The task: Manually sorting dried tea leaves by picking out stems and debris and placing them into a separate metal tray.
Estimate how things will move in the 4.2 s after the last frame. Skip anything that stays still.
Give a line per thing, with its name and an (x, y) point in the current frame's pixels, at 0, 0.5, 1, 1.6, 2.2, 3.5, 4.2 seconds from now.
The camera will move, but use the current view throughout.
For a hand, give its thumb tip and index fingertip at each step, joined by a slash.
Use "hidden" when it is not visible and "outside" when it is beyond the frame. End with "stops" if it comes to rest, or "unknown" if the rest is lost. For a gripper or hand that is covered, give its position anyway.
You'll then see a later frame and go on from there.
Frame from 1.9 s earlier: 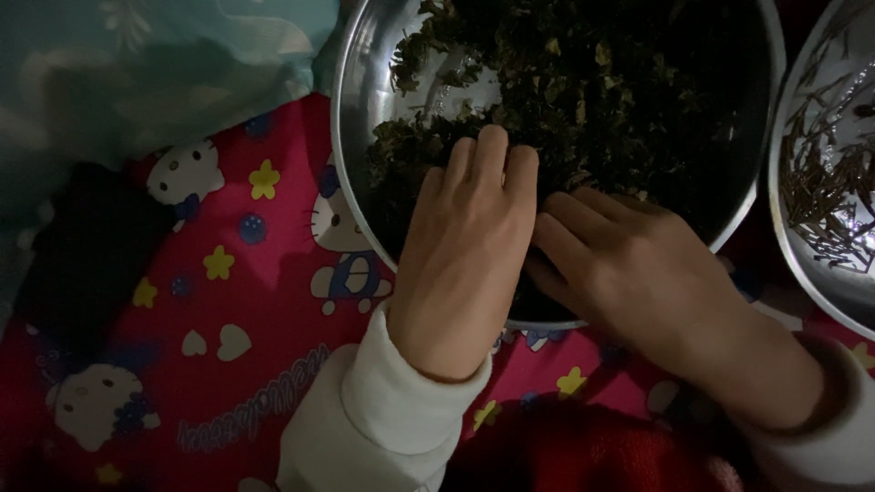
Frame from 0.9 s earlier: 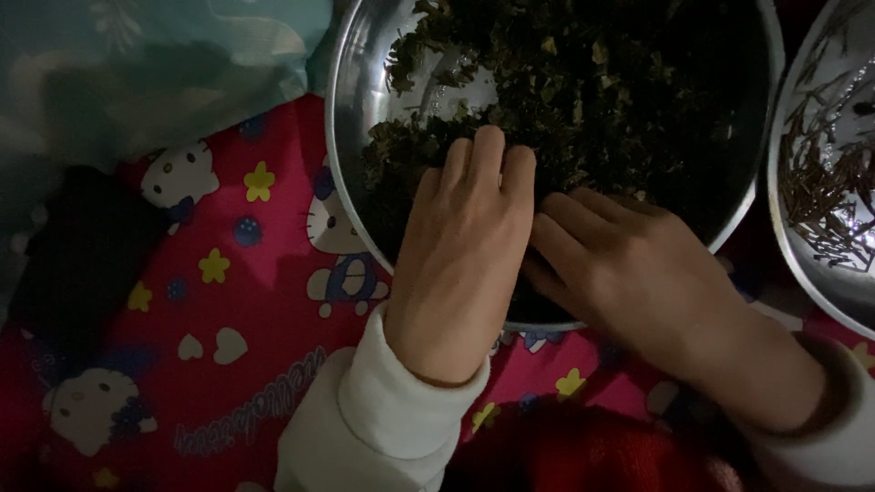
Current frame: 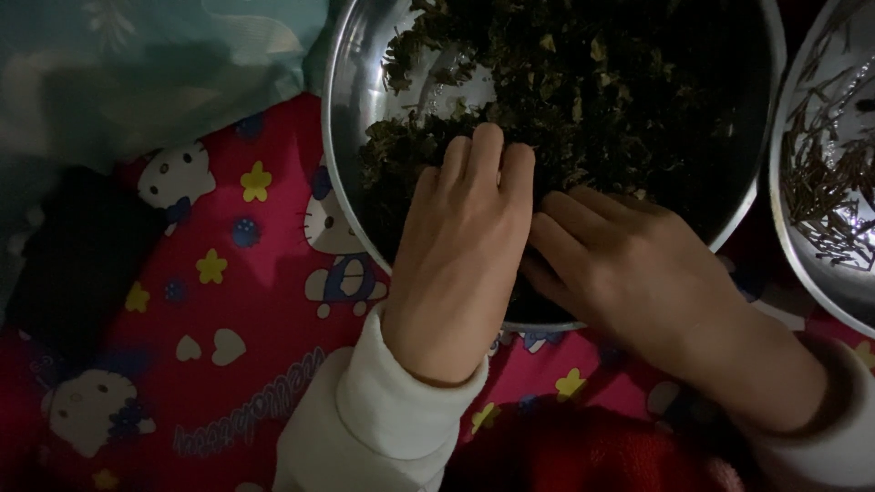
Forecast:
left hand: (486, 189)/(511, 200) (484, 187)/(510, 203) (490, 188)/(511, 200) (484, 189)/(511, 202) (489, 190)/(511, 207) (481, 194)/(498, 208) (505, 188)/(502, 186)

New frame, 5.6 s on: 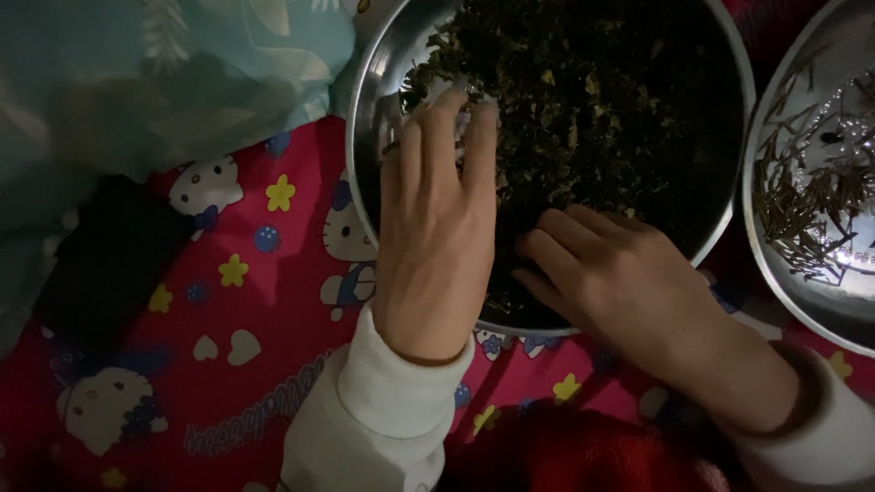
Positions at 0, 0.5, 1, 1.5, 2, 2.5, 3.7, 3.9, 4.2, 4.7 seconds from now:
left hand: (469, 167)/(487, 109) (465, 186)/(497, 167) (466, 184)/(493, 193) (476, 179)/(495, 197) (476, 178)/(494, 187) (477, 188)/(495, 195) (502, 190)/(506, 197) (485, 197)/(506, 192) stops

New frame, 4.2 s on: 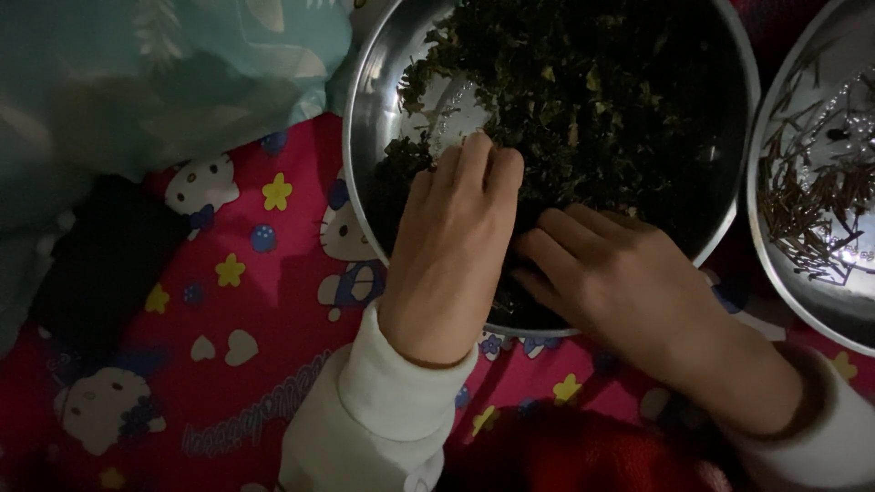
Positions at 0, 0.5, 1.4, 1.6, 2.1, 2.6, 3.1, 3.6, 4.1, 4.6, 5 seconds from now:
small dark tea stem: hidden hidden hidden hidden hidden hidden hidden (484, 190) (496, 190) (501, 196) (501, 197)
left hand: (480, 195)/(503, 192) (481, 191)/(507, 194) (479, 193)/(501, 208) (483, 192)/(501, 208) (483, 198)/(506, 219) (477, 207)/(496, 237) (468, 217)/(486, 240) (478, 195)/(467, 200) (487, 191)/(478, 205) (489, 200)/(485, 214) (492, 202)/(487, 211)
right hand: (520, 267)/(530, 256) (521, 265)/(531, 254) (523, 264)/(531, 236) (525, 263)/(525, 225) (530, 251)/(532, 240) (533, 244)/(530, 235) (538, 244)/(535, 239) (529, 254)/(535, 242) (518, 263)/(528, 257) (511, 281)/(524, 273) (506, 302)/(515, 296)

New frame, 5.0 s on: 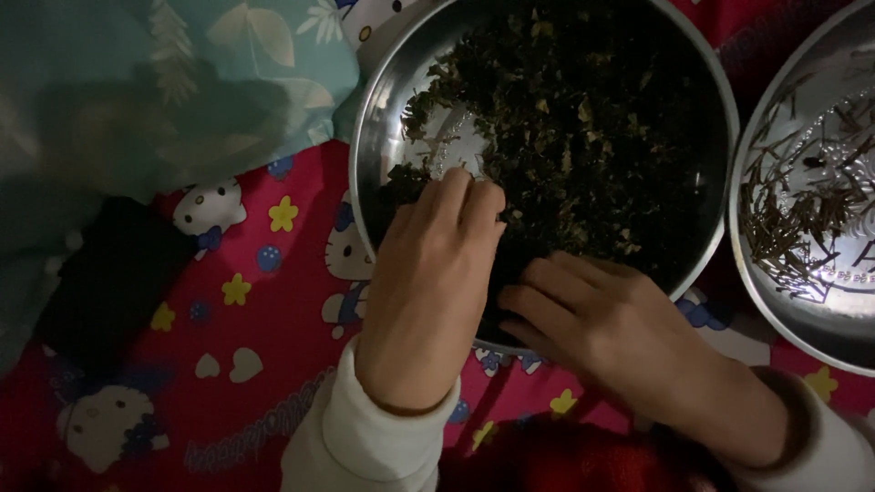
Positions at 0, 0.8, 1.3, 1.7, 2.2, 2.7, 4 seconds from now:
small dark tea stem: (500, 219) (504, 220) (504, 221) (506, 223) (514, 226) (520, 228) hidden
left hand: (492, 223)/(488, 233) (497, 228)/(492, 231) (498, 225)/(492, 234) (496, 228)/(493, 231) (506, 226)/(497, 239) (511, 231)/(504, 246) (690, 354)/(668, 351)
right hand: (506, 319)/(514, 313) (523, 297)/(520, 308) (511, 313)/(512, 302) (490, 357)/(520, 327) (504, 318)/(515, 310) (512, 303)/(523, 296) (608, 440)/(606, 435)

